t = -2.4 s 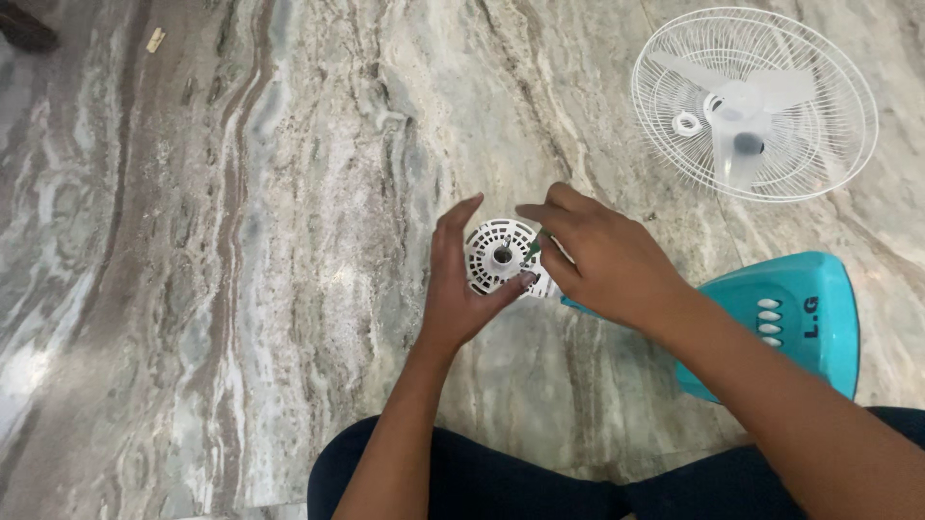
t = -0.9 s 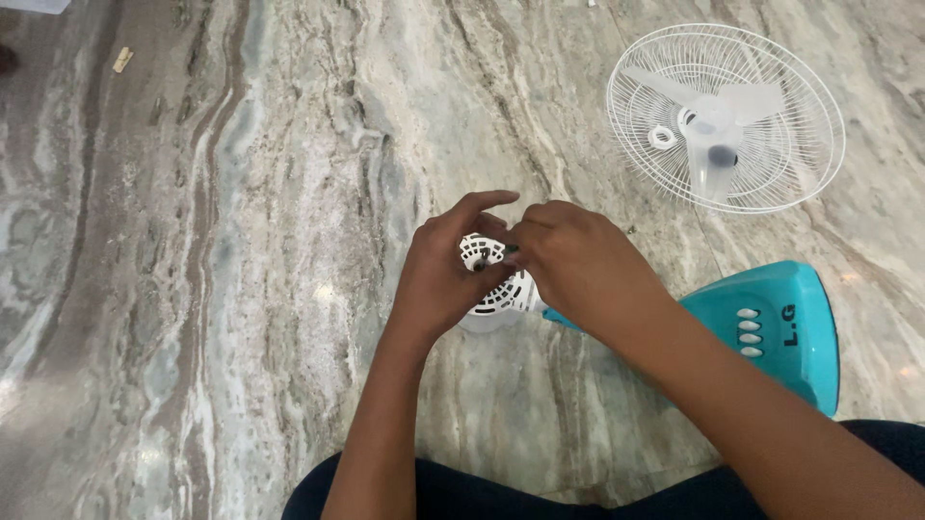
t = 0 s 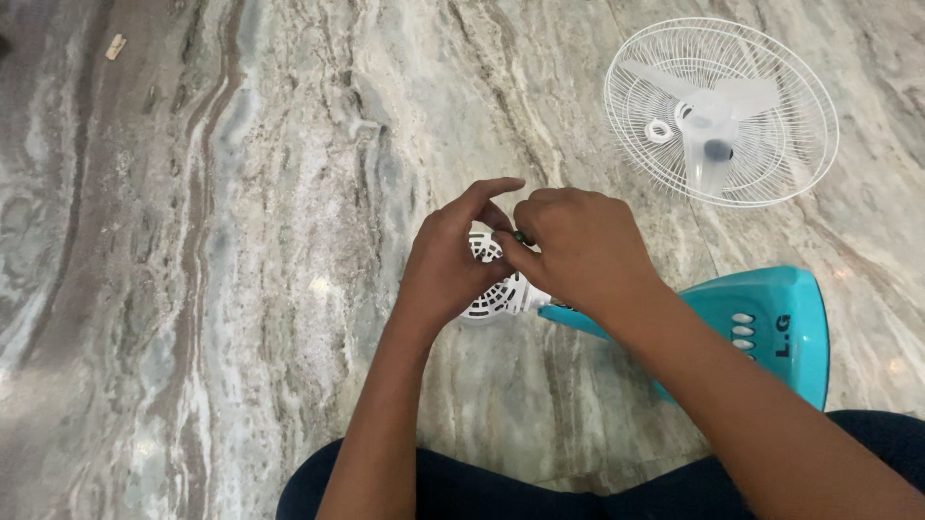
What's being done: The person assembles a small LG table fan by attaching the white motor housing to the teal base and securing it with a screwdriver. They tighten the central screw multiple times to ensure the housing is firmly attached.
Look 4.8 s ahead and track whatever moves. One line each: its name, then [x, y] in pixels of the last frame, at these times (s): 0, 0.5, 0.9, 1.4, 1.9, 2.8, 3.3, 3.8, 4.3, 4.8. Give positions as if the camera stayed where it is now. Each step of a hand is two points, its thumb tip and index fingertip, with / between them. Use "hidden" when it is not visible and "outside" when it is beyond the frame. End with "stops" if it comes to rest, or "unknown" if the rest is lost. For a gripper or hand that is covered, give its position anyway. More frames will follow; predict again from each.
left hand: [511, 262]/[519, 183] [506, 263]/[521, 183] [519, 269]/[517, 189] [480, 285]/[486, 218] [479, 286]/[486, 219] [521, 273]/[507, 233] [514, 260]/[499, 242] [475, 337]/[476, 198] [469, 332]/[465, 231] [469, 332]/[464, 231]
right hand: [501, 239]/[531, 240] [490, 241]/[536, 247] [533, 253]/[508, 237] [517, 248]/[518, 236] [516, 244]/[556, 252] [488, 228]/[554, 256] [522, 255]/[513, 234] [518, 256]/[515, 237] [524, 259]/[520, 244] [521, 259]/[515, 246]

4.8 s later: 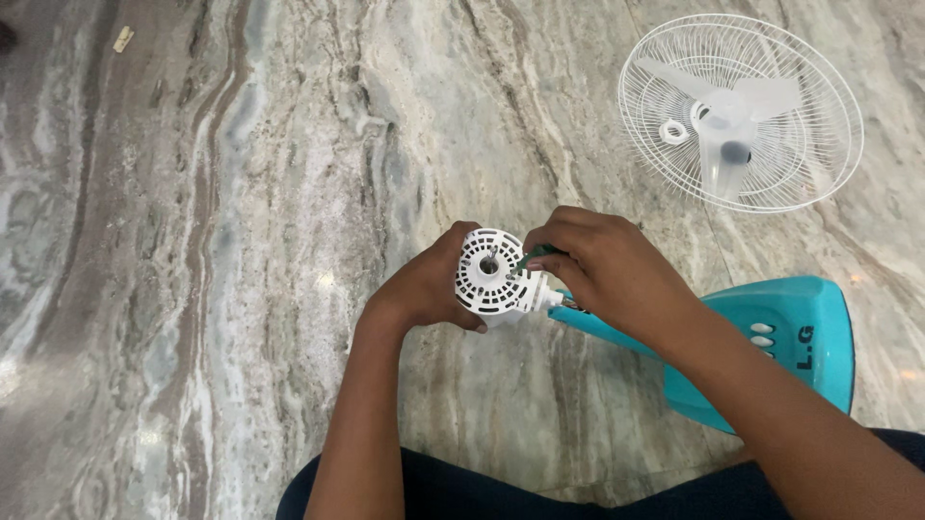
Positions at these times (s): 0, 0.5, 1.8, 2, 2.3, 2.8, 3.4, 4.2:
green-handled screwdriver: [532, 257] [531, 255] [509, 243] [509, 236] [520, 235] [531, 247] [542, 255] [516, 263]
right hand: [539, 265]/[533, 251] [538, 264]/[534, 249] [494, 262]/[517, 251] [494, 256]/[511, 241] [502, 248]/[518, 238] [514, 262]/[526, 249] [536, 259]/[538, 244] [544, 271]/[542, 267]

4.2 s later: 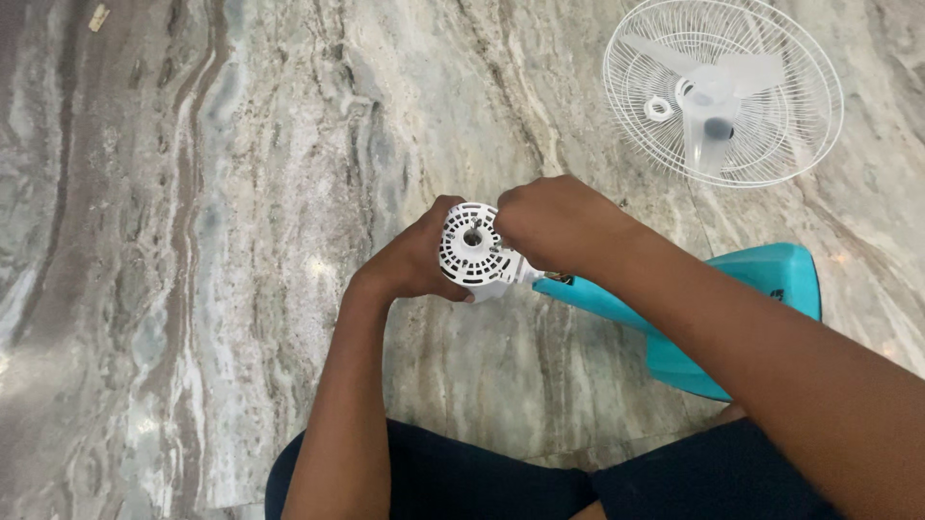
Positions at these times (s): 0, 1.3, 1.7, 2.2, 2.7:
right hand: [527, 242]/[525, 238] [512, 242]/[511, 231] [506, 249]/[498, 227] [492, 244]/[497, 218] [482, 244]/[498, 217]

